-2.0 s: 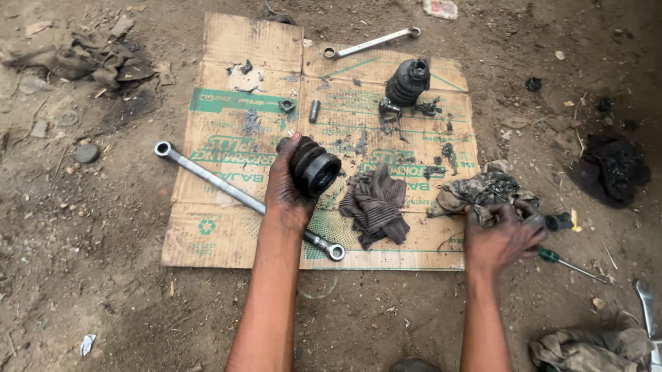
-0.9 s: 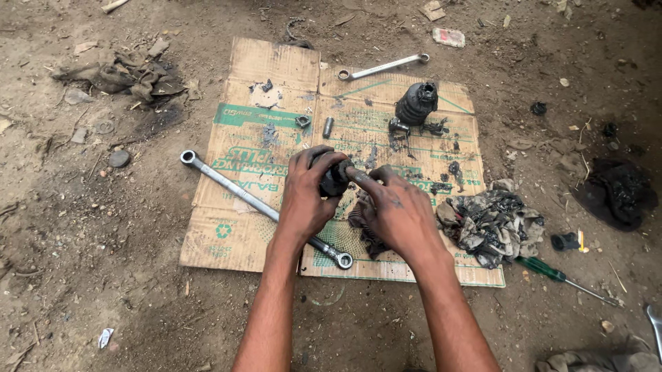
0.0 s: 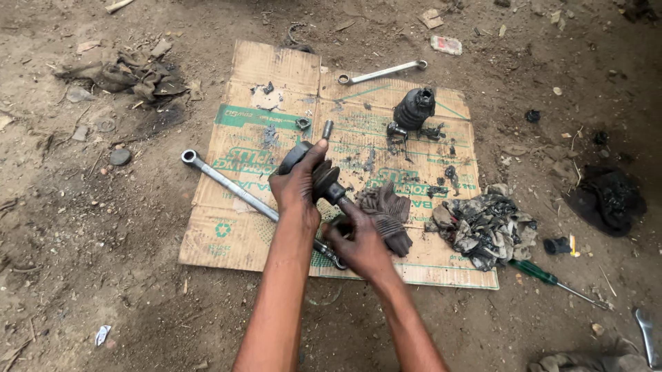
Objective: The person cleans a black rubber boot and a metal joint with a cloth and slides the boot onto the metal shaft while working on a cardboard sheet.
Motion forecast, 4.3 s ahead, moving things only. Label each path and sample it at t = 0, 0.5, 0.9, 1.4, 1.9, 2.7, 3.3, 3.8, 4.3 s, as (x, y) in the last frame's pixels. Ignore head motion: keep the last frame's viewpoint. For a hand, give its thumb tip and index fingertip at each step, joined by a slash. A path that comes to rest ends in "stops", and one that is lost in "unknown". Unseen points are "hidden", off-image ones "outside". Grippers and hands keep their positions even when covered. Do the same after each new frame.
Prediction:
black ribbed rubber boot: (313, 174) (323, 167) (319, 161) (324, 170) (323, 169) (323, 180) (299, 173) (321, 177) (345, 184)
left hand: (322, 147)/(311, 149) (318, 148)/(323, 152) (319, 141)/(329, 141) (329, 143)/(327, 150) (309, 136)/(325, 139) (317, 159)/(322, 162) (281, 151)/(285, 151) (299, 152)/(311, 159) (328, 157)/(351, 169)
right hand: (327, 230)/(329, 199) (337, 226)/(344, 188) (319, 236)/(326, 187) (332, 231)/(339, 189) (345, 217)/(330, 196) (367, 220)/(362, 227) (363, 213)/(362, 198) (462, 232)/(486, 231) (361, 197)/(381, 156)

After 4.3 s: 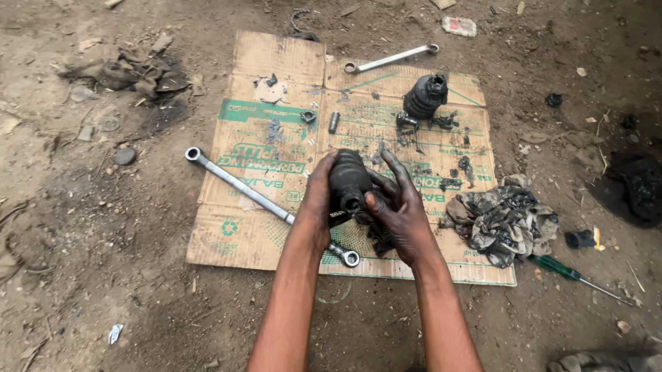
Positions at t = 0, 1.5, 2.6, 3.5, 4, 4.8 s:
black ribbed rubber boot: (349, 182) (347, 181) (359, 184) (342, 190) (337, 189) (343, 187)
left hand: (330, 154)/(355, 166) (313, 155)/(332, 181) (365, 167)/(364, 171) (335, 165)/(331, 171) (332, 172)/(327, 172) (331, 161)/(335, 167)
right hand: (365, 196)/(386, 152) (356, 186)/(376, 161) (354, 202)/(380, 166) (358, 188)/(377, 157) (350, 185)/(363, 169) (356, 185)/(372, 162)

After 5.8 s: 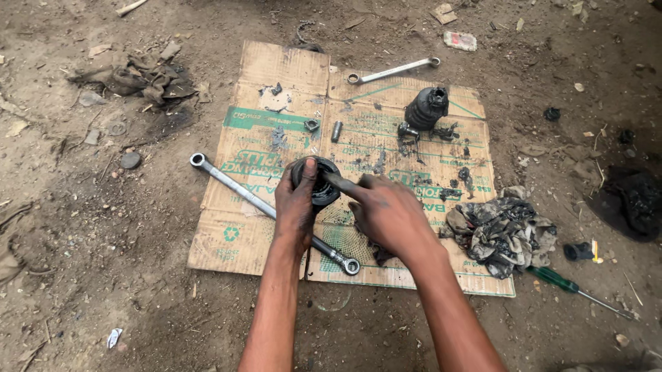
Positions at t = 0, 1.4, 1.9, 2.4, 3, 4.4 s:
black ribbed rubber boot: (319, 181) (332, 173) (334, 186) (331, 178) (334, 178) (319, 181)
left hand: (310, 162)/(315, 164) (324, 167)/(331, 156) (334, 163)/(329, 159) (326, 155)/(323, 155) (326, 162)/(324, 154) (289, 151)/(313, 150)
right hand: (356, 203)/(337, 180) (362, 186)/(347, 182) (363, 191)/(355, 190) (343, 219)/(338, 189) (314, 217)/(321, 184) (360, 232)/(357, 240)

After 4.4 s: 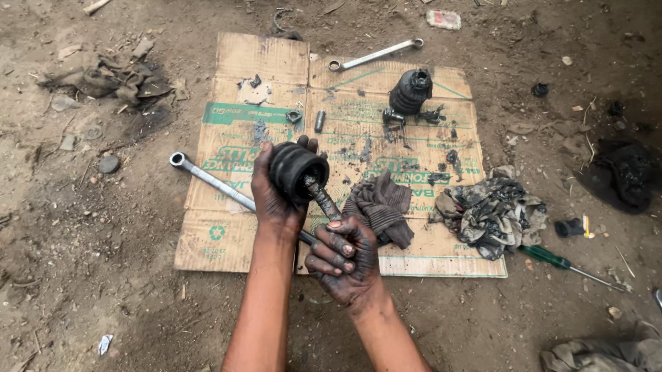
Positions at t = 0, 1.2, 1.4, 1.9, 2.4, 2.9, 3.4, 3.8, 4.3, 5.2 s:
black ribbed rubber boot: (298, 173) (310, 187) (311, 184) (329, 195) (351, 200) (385, 194) (399, 192) (401, 193) (384, 190) (312, 155)
left hand: (264, 144)/(291, 141) (293, 163)/(305, 142) (270, 147)/(305, 142) (321, 163)/(339, 156) (350, 179)/(362, 194) (392, 174)/(370, 164) (411, 177)/(385, 165) (407, 189)/(388, 164) (384, 177)/(366, 156) (278, 142)/(295, 132)
right hand: (342, 222)/(339, 230) (308, 233)/(308, 221) (307, 233)/(305, 226) (304, 238)/(304, 242) (324, 234)/(322, 238) (375, 209)/(367, 233) (385, 224)/(375, 230) (390, 227)/(377, 239) (370, 221)/(363, 204) (378, 213)/(354, 178)

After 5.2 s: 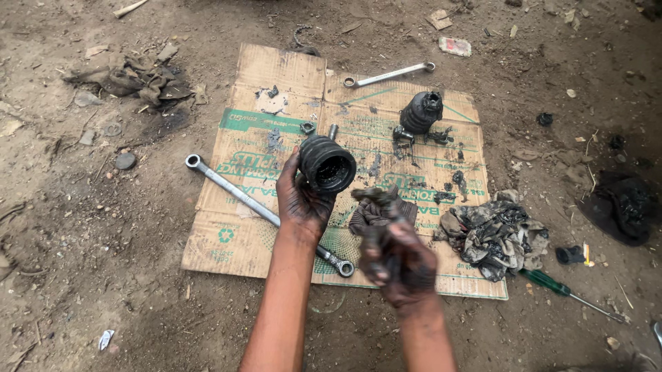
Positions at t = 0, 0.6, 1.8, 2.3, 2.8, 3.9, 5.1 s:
black ribbed rubber boot: (327, 165) (329, 171) (327, 188) (331, 191) (332, 187) (299, 186) (311, 190)
left hand: (295, 150)/(312, 142) (300, 153)/(313, 146) (299, 152)/(317, 161) (328, 165)/(326, 167) (314, 155)/(325, 162) (268, 164)/(289, 160) (275, 166)/(299, 161)
right hand: (394, 227)/(370, 191) (483, 243)/(499, 235) (356, 220)/(342, 198) (341, 241)/(343, 224) (358, 219)/(351, 199) (340, 229)/(326, 188) (452, 243)/(478, 222)

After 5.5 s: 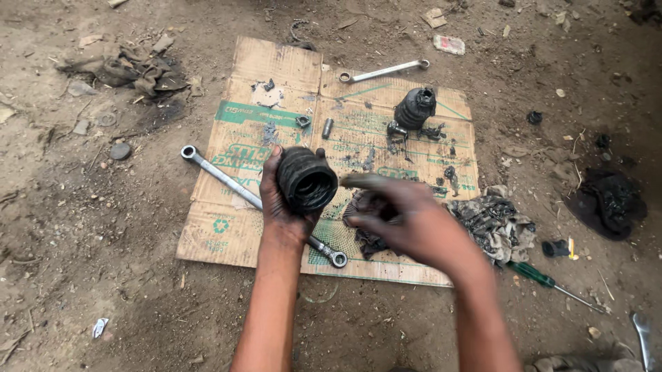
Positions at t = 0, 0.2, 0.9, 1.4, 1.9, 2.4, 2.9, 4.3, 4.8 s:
black ribbed rubber boot: (307, 180) (310, 171) (340, 181) (337, 178) (326, 187) (331, 177) (322, 184) (300, 175) (290, 175)
grease-stained beige rag: (493, 227) (493, 227) (493, 227) (493, 227) (493, 227) (493, 227) (493, 227) (476, 216) (479, 223)
left hand: (273, 149)/(301, 148) (277, 144)/(304, 143) (328, 143)/(335, 159) (321, 144)/(334, 145) (327, 146)/(327, 151) (287, 136)/(312, 161) (313, 146)/(318, 154) (269, 153)/(299, 145) (260, 149)/(290, 143)
right hand: (357, 221)/(351, 185) (345, 212)/(329, 193) (367, 196)/(363, 192) (325, 224)/(336, 188) (340, 224)/(342, 217) (337, 227)/(344, 205) (320, 227)/(313, 205) (487, 226)/(504, 212) (329, 227)/(306, 184)

